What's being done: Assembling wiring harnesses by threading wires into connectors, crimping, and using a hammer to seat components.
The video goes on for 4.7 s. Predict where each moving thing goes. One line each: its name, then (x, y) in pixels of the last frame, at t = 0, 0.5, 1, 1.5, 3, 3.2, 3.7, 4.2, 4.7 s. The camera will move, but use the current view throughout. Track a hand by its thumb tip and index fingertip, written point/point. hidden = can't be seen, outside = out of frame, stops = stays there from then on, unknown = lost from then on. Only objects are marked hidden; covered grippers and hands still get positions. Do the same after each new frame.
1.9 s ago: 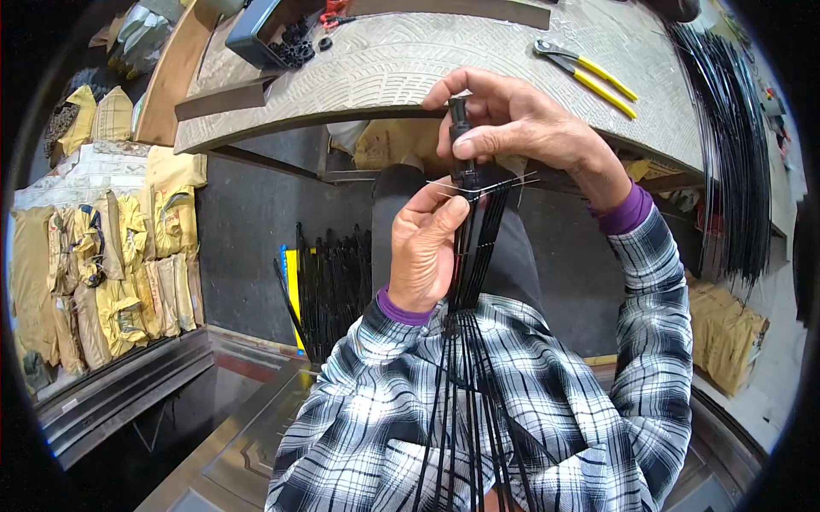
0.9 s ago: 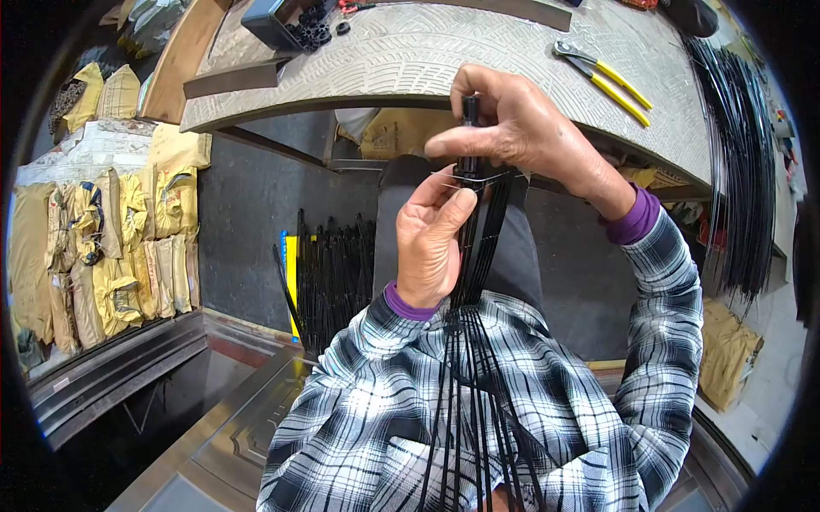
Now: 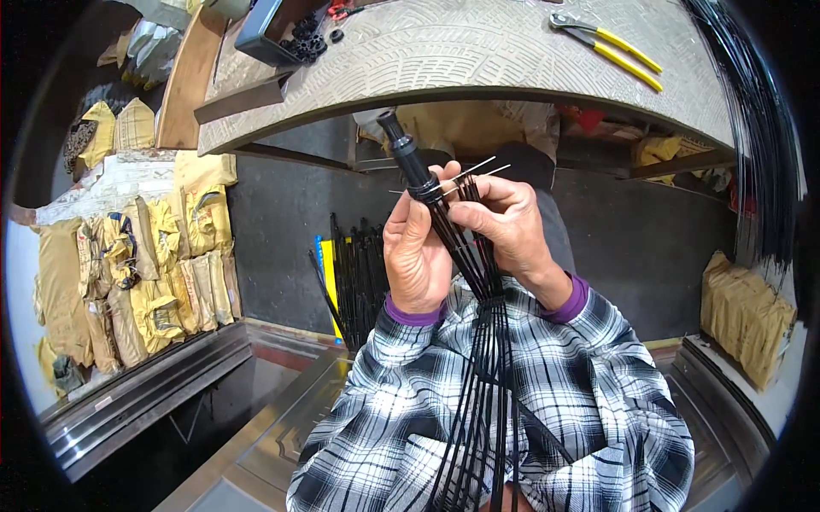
bundle of black rods wired to a plastic sleeve: (479, 271) (482, 270) (448, 154) (404, 177) (383, 186) (374, 192) (367, 216) (368, 226) (380, 238)
left hand: (414, 205)/(431, 171) (422, 206)/(441, 165) (475, 210)/(418, 142) (401, 179)/(384, 156) (393, 199)/(399, 183) (388, 199)/(387, 180) (369, 221)/(375, 193) (368, 241)/(386, 200) (385, 256)/(399, 215)
right hand: (452, 211)/(449, 202) (458, 205)/(438, 203) (457, 170)/(460, 161) (422, 196)/(431, 183) (413, 210)/(422, 202) (414, 215)/(417, 205) (405, 225)/(409, 214) (401, 241)/(411, 221) (407, 240)/(407, 199)

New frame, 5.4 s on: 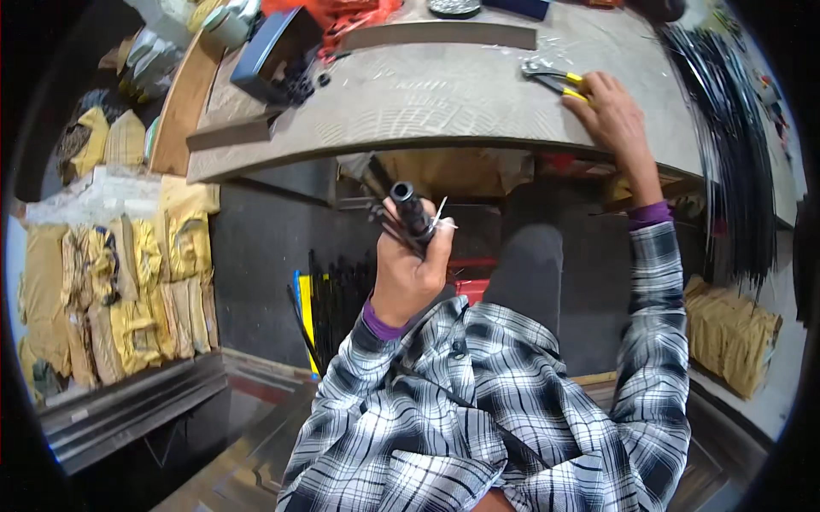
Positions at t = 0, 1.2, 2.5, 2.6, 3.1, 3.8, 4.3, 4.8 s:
bundle of black rods wired to a plastic sleeve: (415, 223) (431, 271) (424, 317) (424, 312) (414, 290) (379, 292) (380, 289) (374, 286)
yellow-handled pincers: (566, 82) (489, 259) (508, 323) (502, 310) (480, 278) (453, 238) (441, 264) (451, 205)
left hand: (443, 227)/(432, 219) (446, 270)/(429, 258) (461, 354)/(475, 300) (468, 345)/(469, 290) (465, 315)/(443, 265) (423, 286)/(381, 221) (418, 281)/(373, 224) (415, 279)/(377, 214)
right hand: (574, 97)/(590, 89) (527, 237)/(514, 228) (557, 349)/(523, 313) (546, 353)/(517, 294) (511, 290)/(492, 268) (441, 288)/(434, 265) (415, 290)/(423, 276) (435, 260)/(429, 236)

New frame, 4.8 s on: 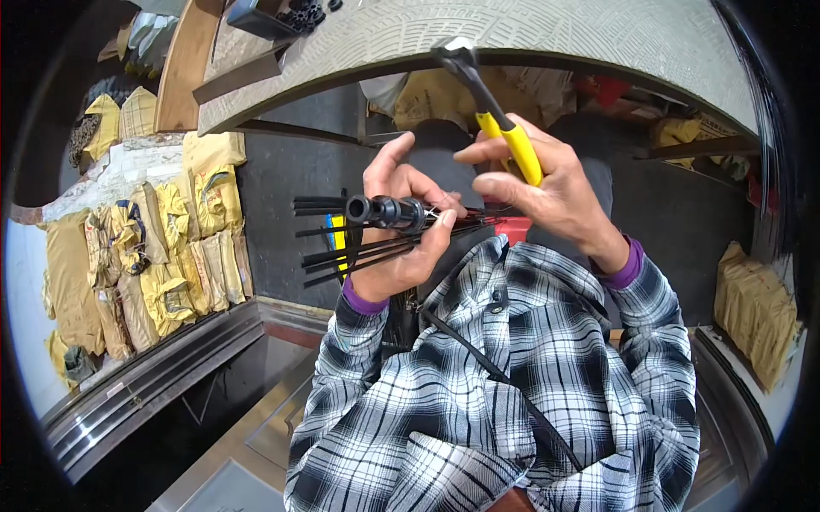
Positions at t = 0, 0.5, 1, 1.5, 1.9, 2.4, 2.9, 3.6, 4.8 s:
bundle of black rods wired to a plastic sleeve: (402, 220) (395, 237) (397, 236) (388, 235) (386, 231) (408, 249) (400, 229) (424, 205) (383, 164)
yellow-handled pincers: (495, 118) (497, 180) (479, 159) (477, 161) (501, 180) (523, 247) (512, 227) (519, 193) (486, 160)
left hand: (451, 211)/(402, 136) (450, 223)/(390, 140) (464, 218)/(371, 143) (446, 220)/(387, 145) (445, 217)/(386, 143) (457, 306)/(469, 207) (452, 282)/(464, 198) (389, 213)/(458, 166) (345, 172)/(421, 150)
right hand: (475, 189)/(467, 160) (515, 207)/(505, 167) (438, 235)/(447, 211) (485, 197)/(479, 176) (500, 178)/(476, 146) (562, 291)/(515, 239) (561, 275)/(526, 187) (563, 221)/(547, 191) (510, 198)/(484, 153)

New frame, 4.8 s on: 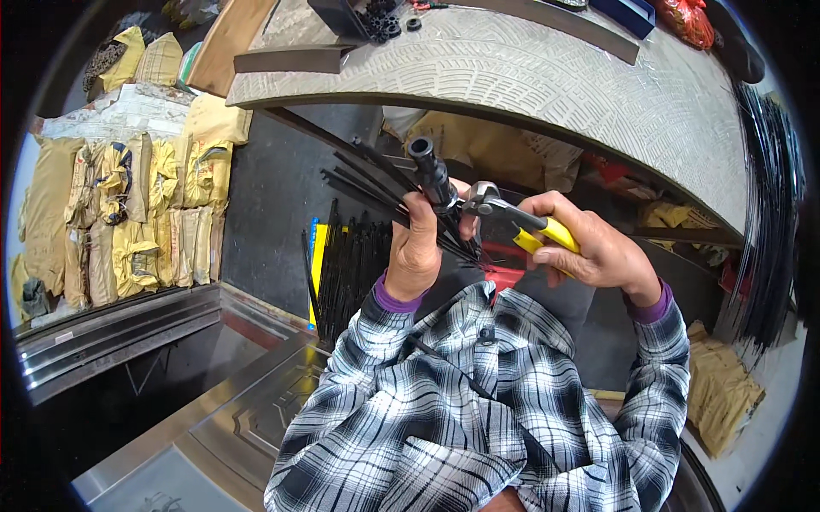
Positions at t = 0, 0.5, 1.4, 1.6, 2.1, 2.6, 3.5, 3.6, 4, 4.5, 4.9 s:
bundle of black rods wired to a plastic sleeve: (438, 202) (440, 174) (430, 176) (434, 177) (473, 236) (506, 284) (485, 283) (483, 280) (468, 266) (446, 255) (445, 245)
yellow-handled pincers: (523, 221) (537, 168) outside outside (572, 184) (636, 268) (615, 253) (609, 245) (592, 243) (527, 259) (533, 241)
left hand: (408, 201)/(471, 198) (408, 169)/(467, 162) (403, 168)/(456, 163) (402, 176)/(462, 167) (453, 247)/(504, 204) (482, 301)/(534, 263) (468, 305)/(502, 250) (465, 300)/(502, 249) (461, 279)/(498, 241) (425, 267)/(474, 236) (425, 260)/(475, 217)
right hand: (535, 259)/(521, 215) (538, 206)/(549, 186) outside outside (516, 213)/(524, 200) (532, 276)/(534, 267) (506, 275)/(514, 269) (505, 271)/(512, 268) (494, 266)/(498, 259) (566, 260)/(555, 237) (584, 237)/(565, 193)

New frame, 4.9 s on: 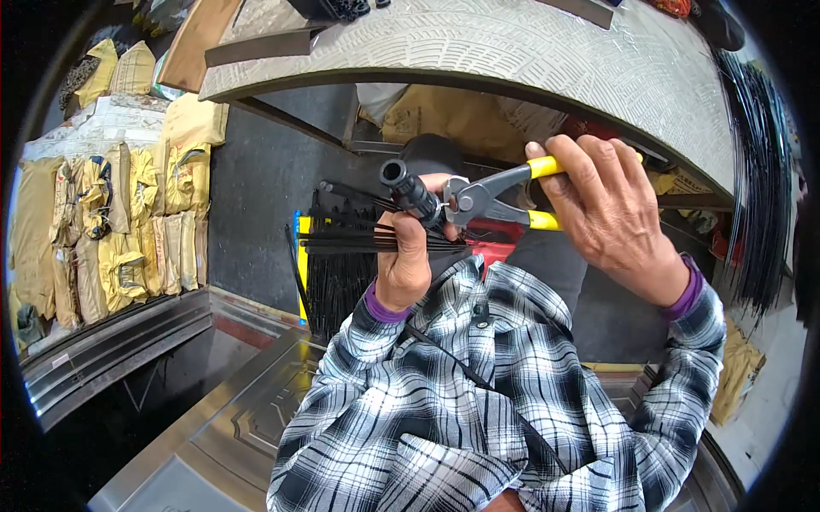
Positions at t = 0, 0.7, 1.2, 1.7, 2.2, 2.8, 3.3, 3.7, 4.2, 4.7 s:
bundle of black rods wired to a plastic sleeve: (423, 211) (429, 223) (400, 194) (519, 205) (504, 219) (469, 194) (447, 144) (581, 135) (590, 120) (578, 112)
yellow-handled pincers: (515, 196) (533, 226) (560, 90) (588, 45) stops
small black plastic ring cap: (382, 3) (382, 3) (382, 3) (382, 3) (382, 3) (382, 3) (432, 15) (597, 81) (618, 101) (593, 93)
left hand: (402, 224)/(454, 182) (398, 234)/(474, 199) (366, 189)/(416, 145) (336, 162)/(371, 138) (518, 244)/(509, 198) (471, 205)/(479, 182) (470, 156)/(463, 118) (600, 152)/(591, 110) (608, 138)/(600, 104) (584, 123)/(575, 90)
right hand: (570, 196)/(546, 150) (592, 259)/(559, 242) (570, 120)/(573, 93) (582, 219)/(564, 159) (467, 260)/(458, 208) (481, 139)/(468, 132) (433, 19)/outside (624, 93)/(607, 80) (608, 118)/(628, 90) (607, 115)/(608, 87)

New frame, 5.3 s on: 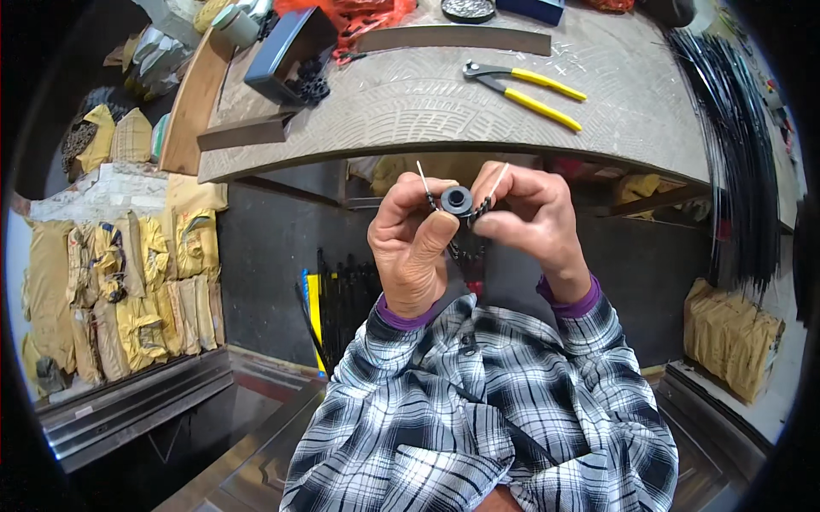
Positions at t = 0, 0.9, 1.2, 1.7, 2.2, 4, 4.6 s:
bundle of black rods wired to a plastic sleeve: (461, 223) (408, 296) (423, 275) (418, 258) (417, 272) (399, 268) (402, 283)
yellow-handled pincers: (523, 91) (523, 91) (523, 91) (523, 91) (523, 91) (506, 89) (551, 85)
small black plastic ring cap: (456, 200) (409, 284) (420, 262) (410, 250) (408, 263) (389, 264) hidden
left hand: (454, 220)/(444, 186) (403, 297)/(419, 267) (411, 277)/(416, 252) (425, 256)/(407, 223) (423, 276)/(412, 241) (406, 269)/(425, 254) (414, 291)/(434, 274)
right hand: (470, 227)/(481, 214) (429, 297)/(439, 259) (429, 275)/(434, 237) (424, 260)/(427, 233) (432, 259)/(422, 250) (536, 107)/(544, 90) (544, 102)/(555, 93)

